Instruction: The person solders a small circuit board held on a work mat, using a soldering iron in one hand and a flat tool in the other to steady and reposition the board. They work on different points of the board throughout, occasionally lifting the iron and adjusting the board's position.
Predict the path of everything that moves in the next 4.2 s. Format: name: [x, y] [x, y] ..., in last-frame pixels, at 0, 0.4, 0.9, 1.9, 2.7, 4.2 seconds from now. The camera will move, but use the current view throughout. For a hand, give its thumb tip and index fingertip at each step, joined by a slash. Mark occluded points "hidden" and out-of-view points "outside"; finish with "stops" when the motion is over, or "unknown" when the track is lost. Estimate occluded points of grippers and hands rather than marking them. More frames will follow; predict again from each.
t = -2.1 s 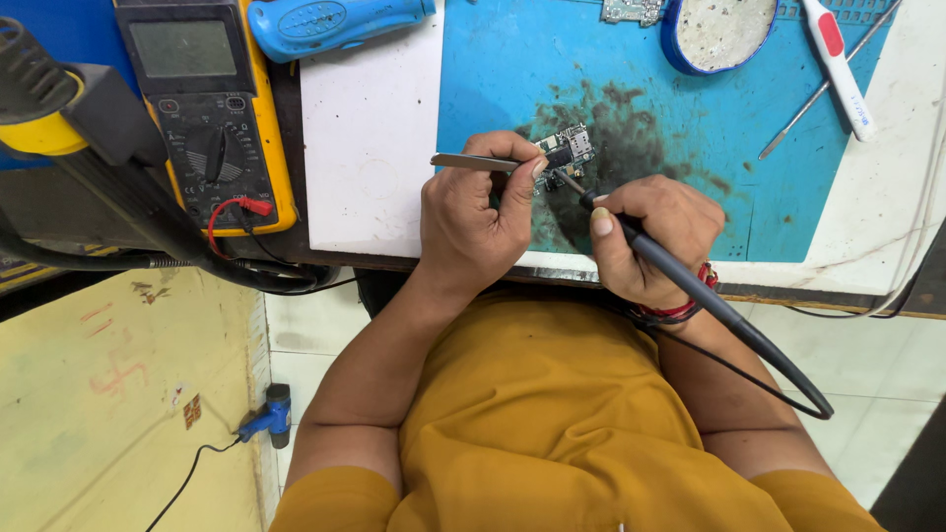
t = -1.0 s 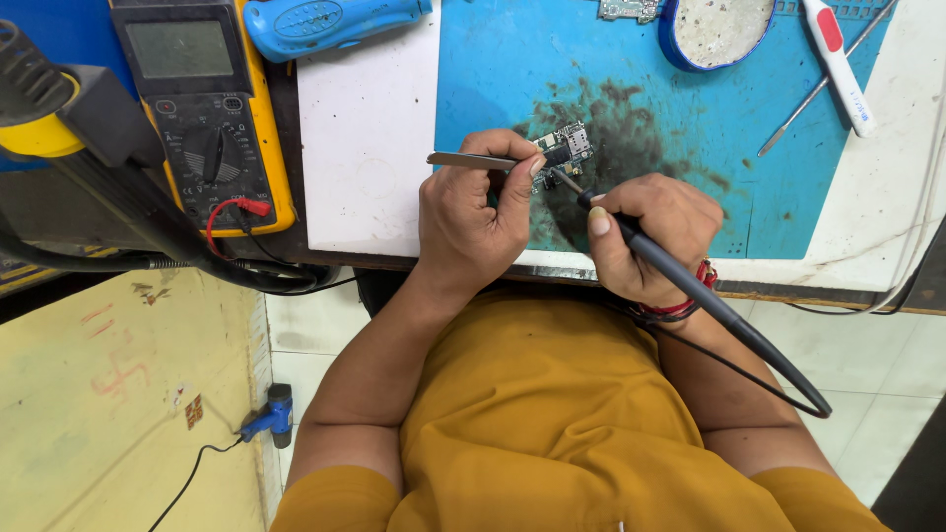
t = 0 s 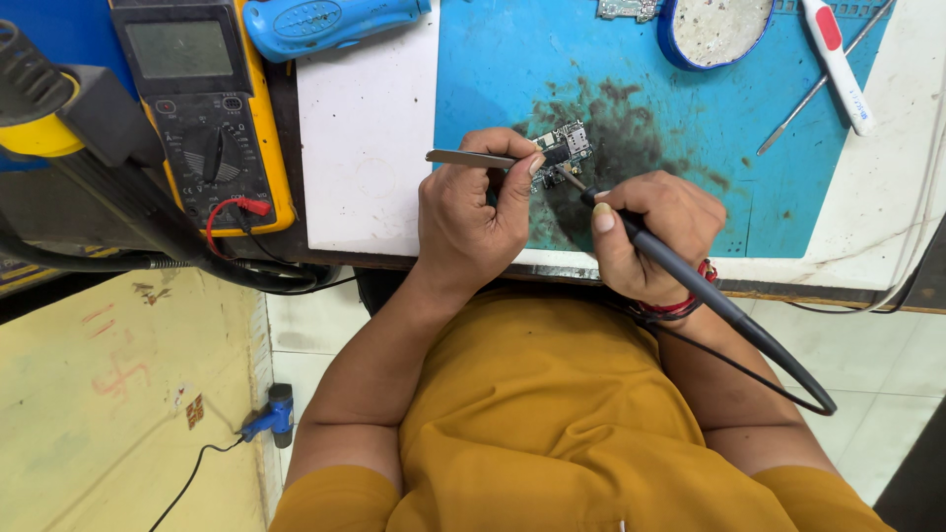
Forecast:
grey soldering iron: [674, 265] [673, 266] [674, 266] [675, 266] [680, 266] [638, 276]
flat metal tweezers: [485, 160] [487, 161] [488, 159] [489, 159] [493, 158] [473, 179]
small circuit board: [554, 154] [554, 154] [554, 154] [554, 154] [554, 154] [553, 180]

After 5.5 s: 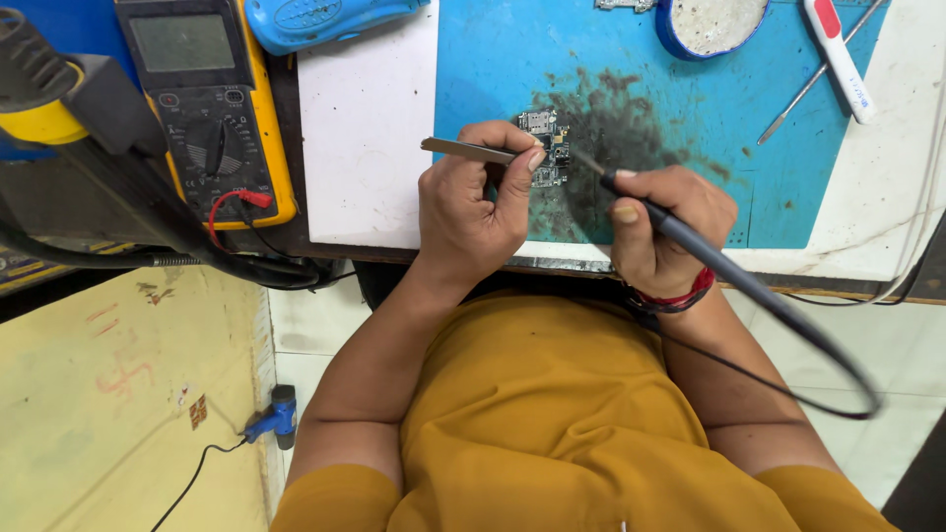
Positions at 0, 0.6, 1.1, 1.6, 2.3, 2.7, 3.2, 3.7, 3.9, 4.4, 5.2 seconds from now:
grey soldering iron: [702, 248] [683, 267] [674, 261] [670, 260] [568, 244] [553, 249] [611, 223] [652, 261] [649, 256] stops
flat metal tweezers: [482, 152] [481, 157] [472, 148] [470, 150] [449, 144] [450, 137] [441, 137] [451, 141] stops
small circuit board: [541, 148] [527, 147] [527, 147] [527, 147] [517, 146] stops
left hand: [535, 147]/[526, 150] [532, 156]/[520, 156] [523, 148]/[509, 149] [521, 149]/[508, 151] [497, 139]/[489, 139] [495, 134]/[483, 134] [493, 135]/[483, 134] [498, 142]/[487, 142] stops
right hand: [617, 193]/[631, 181] [590, 197]/[600, 200] [581, 191]/[591, 195] [578, 191]/[591, 195] [527, 213]/[532, 183] [513, 219]/[515, 186] [571, 208]/[611, 152] [567, 194]/[575, 197] [567, 190]/[576, 195] [561, 190]/[570, 195] [561, 190]/[569, 197]

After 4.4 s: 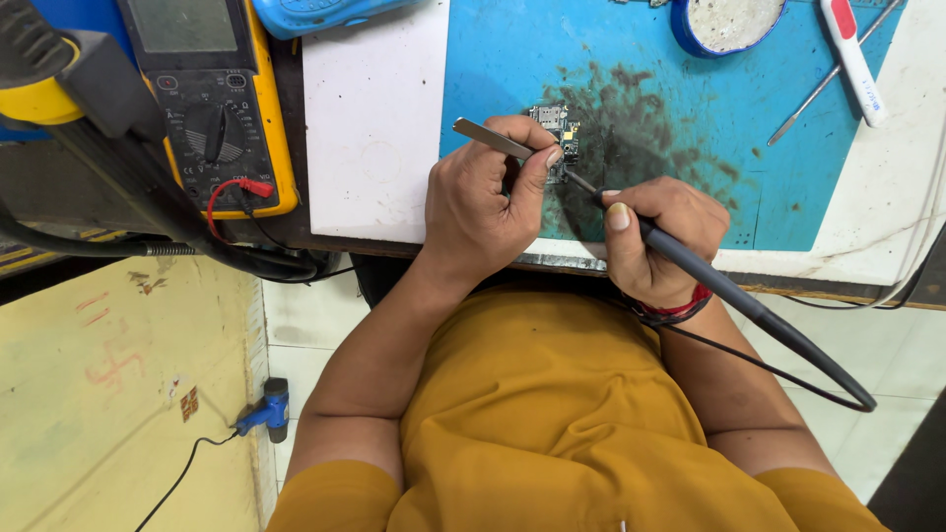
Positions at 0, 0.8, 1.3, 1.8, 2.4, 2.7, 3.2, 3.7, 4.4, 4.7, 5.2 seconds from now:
flat metal tweezers: [504, 143] [504, 145] [505, 146] [505, 151] [508, 150] [508, 149] [511, 150] [510, 154] [522, 155] stops
left hand: [556, 150]/[540, 150] [555, 150]/[540, 152] [557, 152]/[543, 152] [556, 156]/[542, 154] [560, 153]/[546, 156] [560, 153]/[545, 155] [561, 153]/[548, 154] [562, 157]/[550, 156] [569, 159]/[555, 158] stops

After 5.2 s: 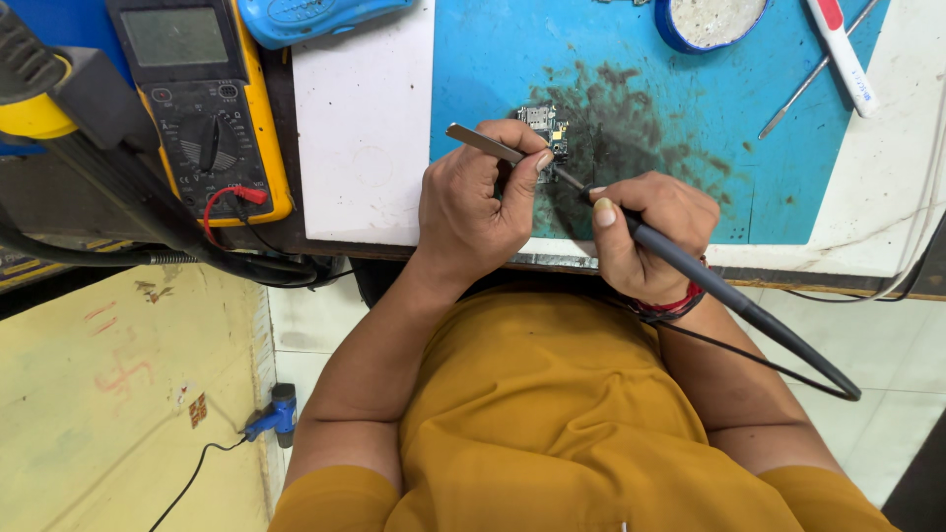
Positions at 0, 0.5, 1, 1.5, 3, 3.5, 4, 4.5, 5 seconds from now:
grey soldering iron: [683, 262] [680, 261] [675, 262] [676, 259] [614, 175] [658, 240] [662, 279] [660, 275] [649, 270]
flat metal tweezers: [497, 148] [498, 151] [498, 150] [501, 149] [432, 134] [482, 135] [474, 144] stops
small circuit board: [542, 143] [542, 143] [542, 143] [542, 143] [565, 125] [565, 135] [555, 139] stops
left hand: [544, 151]/[530, 152] [545, 154]/[531, 154] [546, 152]/[532, 154] [546, 150]/[532, 151] [489, 125]/[474, 120] [533, 138]/[522, 133] [527, 143]/[515, 143] stops
right hand: [603, 194]/[611, 199] [602, 197]/[610, 200] [602, 195]/[609, 200] [600, 193]/[608, 197] [554, 158]/[619, 97] [596, 182]/[615, 164] [590, 205]/[603, 209] [585, 200]/[599, 204] [581, 197]/[596, 202]

